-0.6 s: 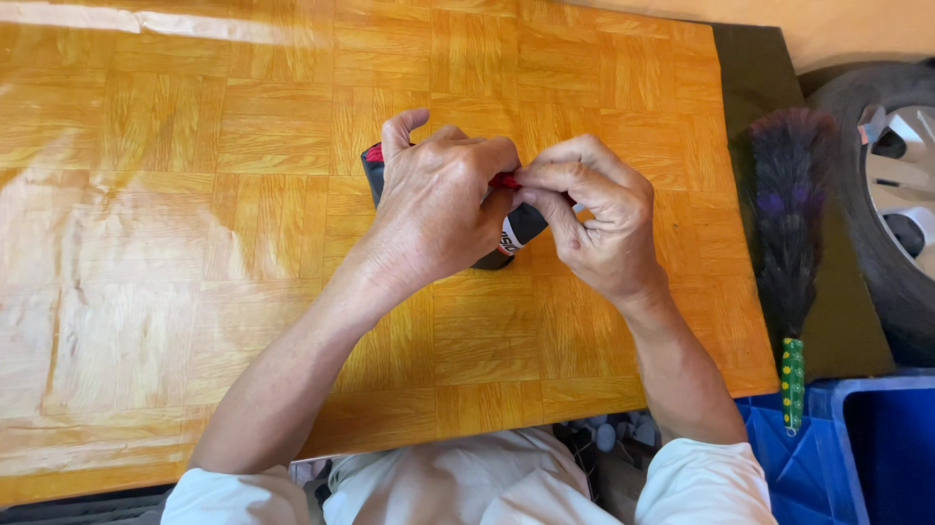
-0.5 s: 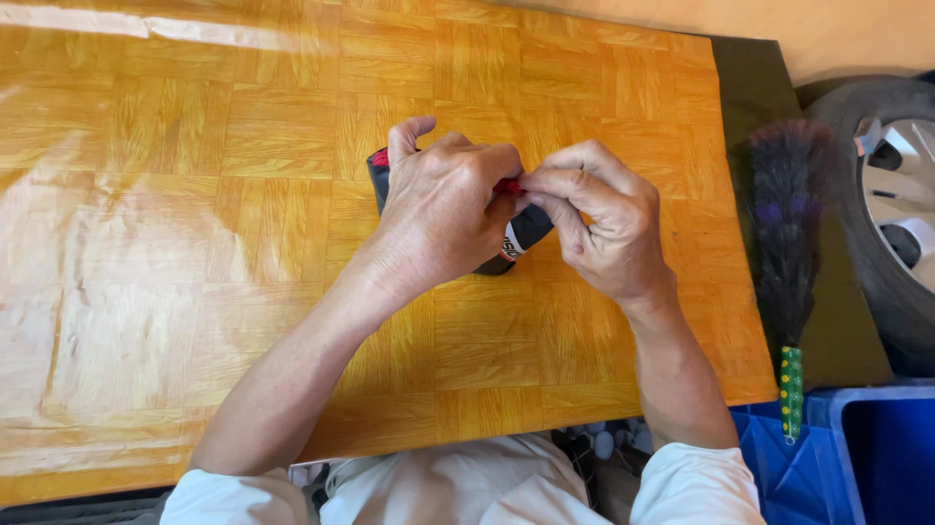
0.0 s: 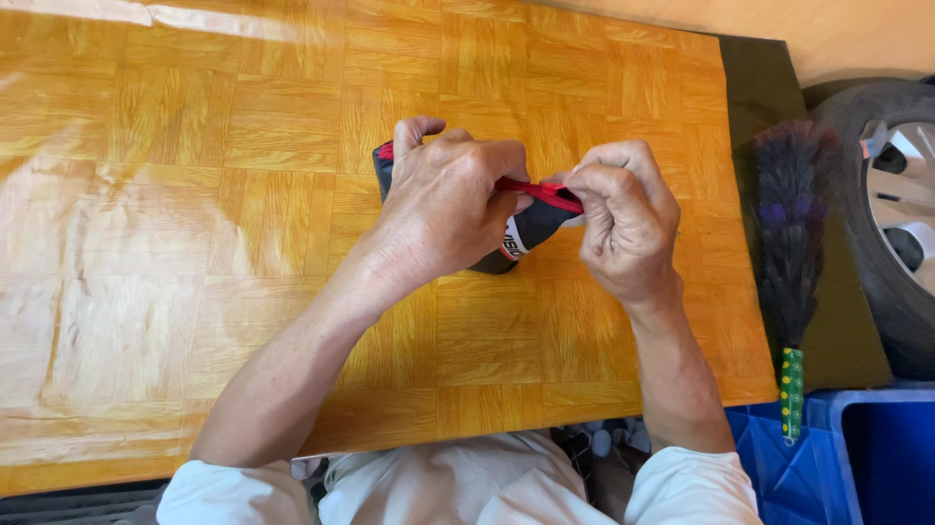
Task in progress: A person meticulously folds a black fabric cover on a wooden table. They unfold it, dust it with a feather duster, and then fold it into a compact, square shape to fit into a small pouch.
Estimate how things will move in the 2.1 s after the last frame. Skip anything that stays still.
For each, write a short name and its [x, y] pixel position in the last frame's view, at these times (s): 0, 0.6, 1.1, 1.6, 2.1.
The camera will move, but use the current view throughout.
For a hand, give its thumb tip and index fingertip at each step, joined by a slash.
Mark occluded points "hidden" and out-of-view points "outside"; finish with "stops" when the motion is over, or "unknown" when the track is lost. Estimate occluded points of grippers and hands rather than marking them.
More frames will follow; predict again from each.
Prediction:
left hand: [519, 199]/[512, 196] [544, 204]/[534, 194] [547, 175]/[554, 180] [540, 195]/[565, 183] [526, 195]/[556, 163]
right hand: [582, 174]/[572, 182] [553, 218]/[584, 202] [557, 211]/[558, 184] [563, 201]/[564, 190] [561, 202]/[567, 170]

